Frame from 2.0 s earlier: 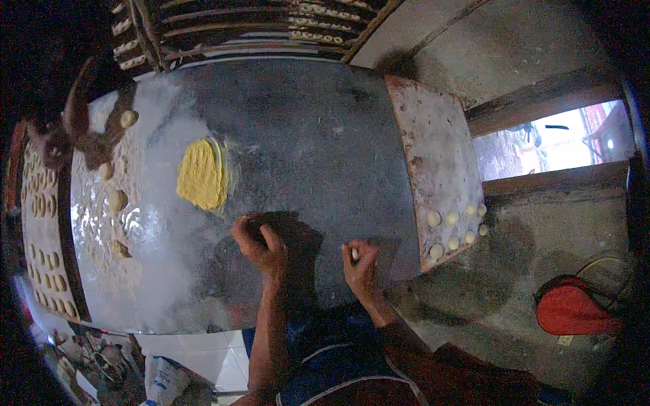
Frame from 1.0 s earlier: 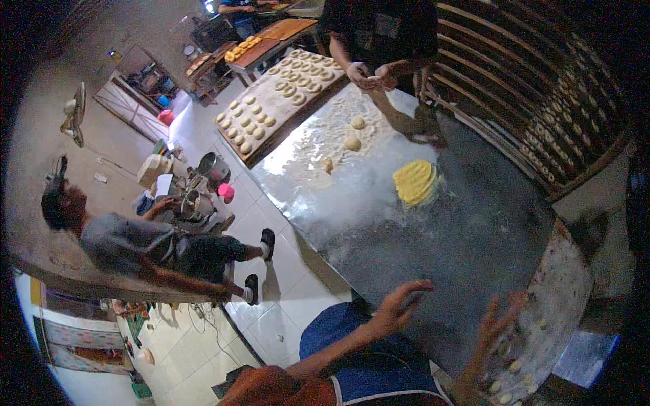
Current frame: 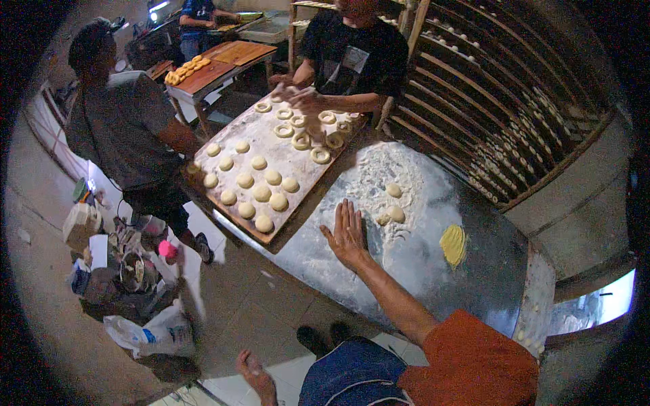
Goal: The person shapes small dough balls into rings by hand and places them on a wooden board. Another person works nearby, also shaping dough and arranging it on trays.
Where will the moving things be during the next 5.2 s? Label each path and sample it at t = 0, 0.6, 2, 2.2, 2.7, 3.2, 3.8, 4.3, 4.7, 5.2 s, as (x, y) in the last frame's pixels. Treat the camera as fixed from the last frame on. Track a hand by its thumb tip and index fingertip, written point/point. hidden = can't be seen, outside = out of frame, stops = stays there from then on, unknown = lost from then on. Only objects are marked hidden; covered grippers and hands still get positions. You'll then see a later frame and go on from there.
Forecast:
dough ball shaped into a ring: (278, 202) (278, 202) (357, 235) (362, 242) (349, 244) (312, 233) (269, 221) stops
dough ball shaped into a ring: (289, 184) (289, 184) (289, 184) (289, 184) (289, 184) (289, 184) (289, 184) (291, 183) (318, 216) (356, 230)
dough ball shaped into a ring: (247, 210) (247, 210) (247, 210) (247, 210) (247, 210) (247, 210) (245, 211) (244, 212) (247, 219) (295, 225)
left hand: (256, 360)/(250, 354) (332, 216)/(328, 206) (354, 237)/(355, 237) (357, 243)/(358, 233) (338, 236)/(340, 243) (313, 224)/(311, 234) (259, 217)/(257, 215) (266, 228)/(255, 217) (245, 220)/(240, 213) (353, 231)/(349, 224)
right hand: (324, 228)/(343, 205) (346, 215)/(333, 215) (354, 241)/(377, 231) (370, 240)/(369, 234) (355, 234)/(347, 247) (318, 233)/(319, 244) (281, 235)/(293, 225) (288, 193)/(291, 180) (317, 223)/(321, 217) (357, 240)/(365, 233)

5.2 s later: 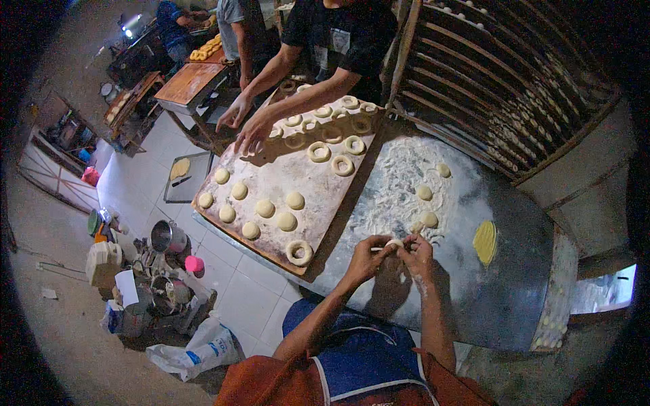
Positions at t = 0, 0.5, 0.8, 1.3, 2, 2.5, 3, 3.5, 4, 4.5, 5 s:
dough ball shaped into a ring: (394, 245) (401, 268) (400, 265) (377, 258) (312, 251) (275, 240) stops
dough ball shaped into a ring: (330, 246) (382, 244) stops
dough ball shaped into a ring: (287, 221) (287, 221) (287, 221) (287, 221) (287, 221) (287, 221) (299, 217) (424, 254) (416, 259) (403, 264) (376, 253)
dough ball shaped into a ring: (251, 230) (251, 230) (251, 230) (251, 230) (251, 230) (251, 228) (256, 231) (379, 256) stops
left hand: (391, 247)/(385, 237) (401, 265)/(399, 251) (393, 255)/(391, 251) (365, 240)/(364, 251) (309, 239)/(309, 243) (265, 232)/(262, 234) (255, 238)/(246, 231) (382, 258)/(382, 247) (418, 258)/(416, 257) (398, 257)/(397, 252) (392, 238)/(385, 246)
right hand: (395, 251)/(402, 243) (419, 255)/(409, 245) (412, 249)/(398, 260) (385, 245)/(373, 256) (309, 243)/(315, 253) (289, 244)/(294, 228) (292, 237)/(294, 224) (430, 260)/(438, 257) (413, 266)/(433, 252) (415, 256)/(405, 259) (394, 244)/(387, 253)

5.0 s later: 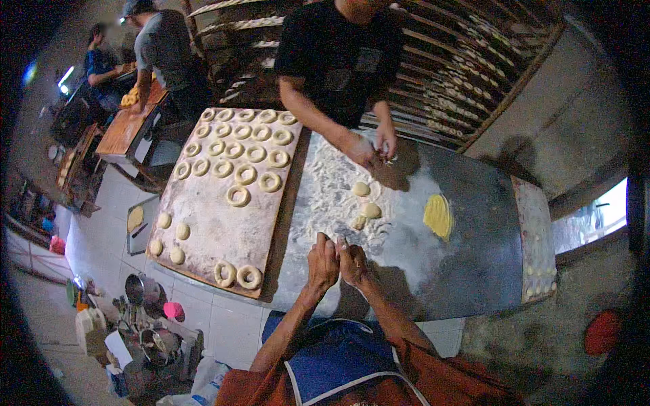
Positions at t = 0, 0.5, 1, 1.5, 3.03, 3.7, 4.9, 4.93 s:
dough ball shaped into a ring: (323, 258) (289, 254) (259, 241) (253, 244) stops
dough ball shaped into a ring: (183, 230) (183, 230) (183, 230) (185, 229) (371, 258) (323, 246) (214, 267) (211, 269)
dough ball: (177, 256) (177, 256) (177, 256) (176, 256) (324, 210) (324, 210) hidden hidden
left hand: (334, 241)/(330, 249) (273, 240)/(281, 248) (238, 230)/(241, 233) (189, 256)/(180, 252) (369, 260)/(363, 245) (310, 234)/(313, 243) (198, 256)/(194, 256) (200, 258)/(196, 257)
right hand: (340, 245)/(338, 255) (292, 246)/(294, 253) (261, 248)/(272, 238) (192, 231)/(189, 220) (381, 246)/(375, 239) (327, 238)/(325, 244) (234, 277)/(234, 256) (244, 281)/(244, 261)

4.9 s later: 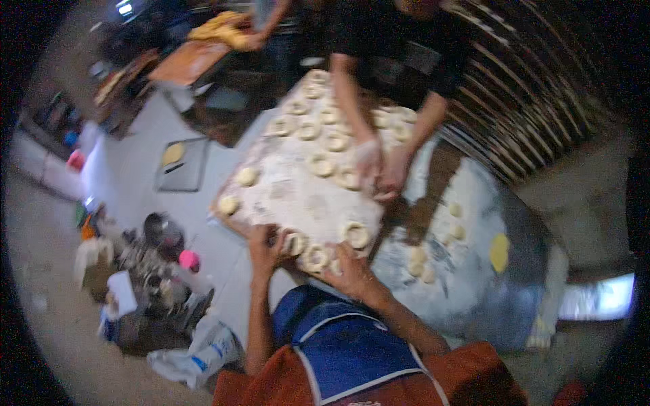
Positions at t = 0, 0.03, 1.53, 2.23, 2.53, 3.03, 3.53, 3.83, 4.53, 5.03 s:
dough ball shaped into a ring: (428, 274) (428, 274) hidden (401, 254) (372, 248) (316, 251) (262, 223) (265, 225) (260, 222) (260, 222)
dough ball shaped into a ring: (247, 177) (247, 177) (247, 177) (247, 177) (247, 177) (247, 177) (247, 177) (247, 177) (390, 251) (428, 274)
left hand: (277, 227)/(270, 225) (278, 230)/(271, 227) (444, 257)/(439, 258) (390, 242)/(390, 246) (363, 232)/(366, 238) (309, 238)/(308, 245) (240, 214)/(244, 216) (257, 217)/(249, 216) (378, 249)/(378, 245) (423, 277)/(421, 269)
right hand: (324, 262)/(329, 239) (335, 269)/(339, 247) (442, 262)/(437, 260) (414, 243)/(399, 254) (375, 243)/(373, 249) (316, 245)/(317, 246) (273, 227)/(280, 201) (268, 240)/(271, 218) (385, 260)/(391, 245) (425, 278)/(433, 269)

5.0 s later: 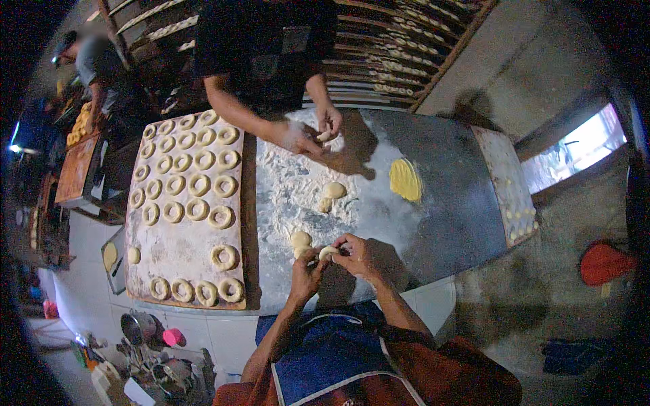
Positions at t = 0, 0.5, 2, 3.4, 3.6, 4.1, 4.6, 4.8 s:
dough ball shaped into a ring: (302, 252) (302, 252) (302, 252) (309, 258) (321, 260) (325, 256) (283, 260) (266, 261)
dough ball shaped into a ring: (328, 253) (333, 252) (167, 296) (139, 290) stops
left hand: (324, 258)/(321, 250) (330, 262)/(322, 245) (157, 292)/(162, 291) (308, 261)/(308, 255) (320, 261)/(319, 253) (309, 251)/(306, 246) (266, 242)/(275, 251) (244, 248)/(254, 257)
right hand: (331, 256)/(336, 243) (334, 245)/(330, 239) (150, 295)/(165, 295) (312, 264)/(319, 246) (325, 266)/(329, 239) (334, 235)/(325, 248) (287, 239)/(288, 252) (270, 248)/(272, 254)

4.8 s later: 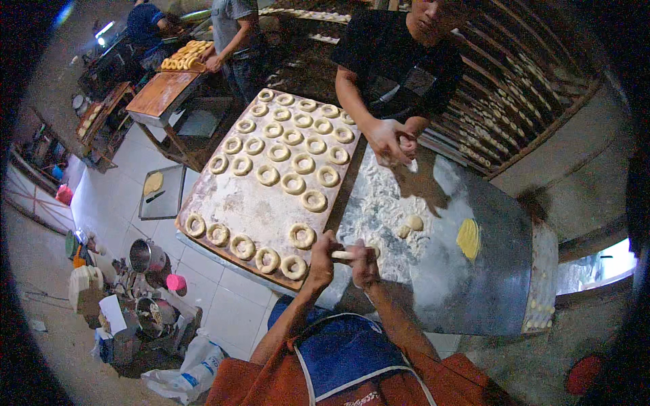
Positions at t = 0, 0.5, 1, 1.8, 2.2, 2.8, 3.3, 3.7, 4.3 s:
dough ball shaped into a ring: (373, 251) (373, 251) (373, 251) (384, 265) (385, 258) (355, 253) (342, 244) (311, 244) (274, 237)
dough ball shaped into a ring: (343, 255) (314, 254) (275, 226) stops
left hand: (329, 236)/(332, 247) (315, 237)/(317, 244) (259, 209)/(255, 209) (379, 263)/(379, 259) (390, 271)/(379, 251) (348, 252)/(349, 240) (335, 233)/(334, 237) (305, 230)/(305, 237) (278, 228)/(272, 230)
right hand: (347, 246)/(343, 253) (322, 248)/(331, 263) (297, 233)/(303, 217) (382, 272)/(391, 252) (401, 246)/(388, 244) (373, 246)/(368, 253) (348, 233)/(339, 248) (317, 232)/(315, 244) (276, 236)/(287, 243)

